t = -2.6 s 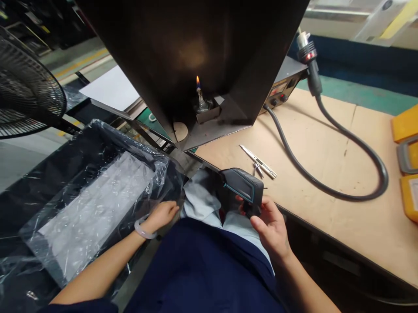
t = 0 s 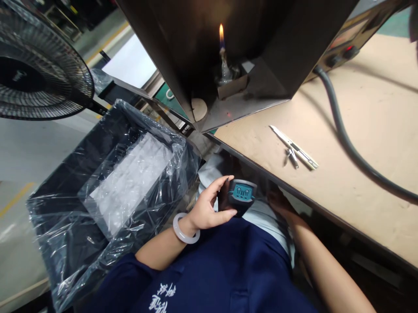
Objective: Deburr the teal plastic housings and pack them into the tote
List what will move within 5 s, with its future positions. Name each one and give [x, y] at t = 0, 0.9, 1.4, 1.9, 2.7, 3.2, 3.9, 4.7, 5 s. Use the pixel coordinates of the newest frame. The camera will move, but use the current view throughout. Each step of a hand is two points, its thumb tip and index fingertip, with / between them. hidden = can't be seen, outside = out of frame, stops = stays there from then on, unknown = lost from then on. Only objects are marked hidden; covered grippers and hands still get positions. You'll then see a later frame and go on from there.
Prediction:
black and teal plastic housing: [238, 194] [220, 182] [211, 178] [222, 175] [237, 186] [239, 195] [246, 192] [236, 190] [235, 190]
small metal nail clipper: [291, 157] [291, 157] [291, 157] [274, 185] [251, 214] [300, 206] [284, 203] [269, 218] [269, 219]
left hand: [235, 213]/[229, 179] [232, 193]/[217, 180] [218, 187]/[209, 173] [212, 182]/[220, 167] [233, 198]/[238, 173] [240, 211]/[228, 169] [243, 206]/[240, 186] [238, 209]/[224, 177] [237, 210]/[221, 176]
right hand: [260, 193]/[263, 196] [256, 250]/[262, 264] [301, 169]/[307, 171] [274, 188]/[272, 192] [252, 217]/[252, 224] [303, 213]/[297, 202] [284, 213]/[281, 203] [273, 224]/[270, 224] [272, 225]/[269, 225]

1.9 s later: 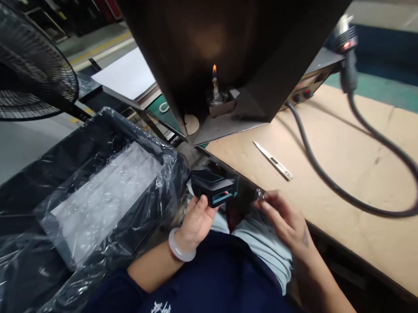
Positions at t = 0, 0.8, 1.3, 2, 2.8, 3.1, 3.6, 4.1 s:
black and teal plastic housing: [214, 187] [228, 197] [230, 206] [236, 203] [226, 201] [226, 201] [226, 203] [223, 211]
small metal nail clipper: [260, 196] [242, 224] [283, 213] [269, 212] [257, 227] [257, 228] [257, 230] [271, 225]
left hand: [205, 193]/[212, 179] [225, 209]/[229, 185] [231, 222]/[219, 181] [234, 217]/[231, 197] [229, 220]/[216, 189] [229, 222]/[212, 188] [228, 223]/[214, 190] [225, 234]/[215, 191]
right hand: [261, 199]/[258, 202] [243, 227]/[243, 233] [285, 220]/[280, 210] [270, 221]/[267, 212] [261, 233]/[259, 233] [261, 233]/[258, 234] [262, 234]/[259, 237] [274, 232]/[275, 227]

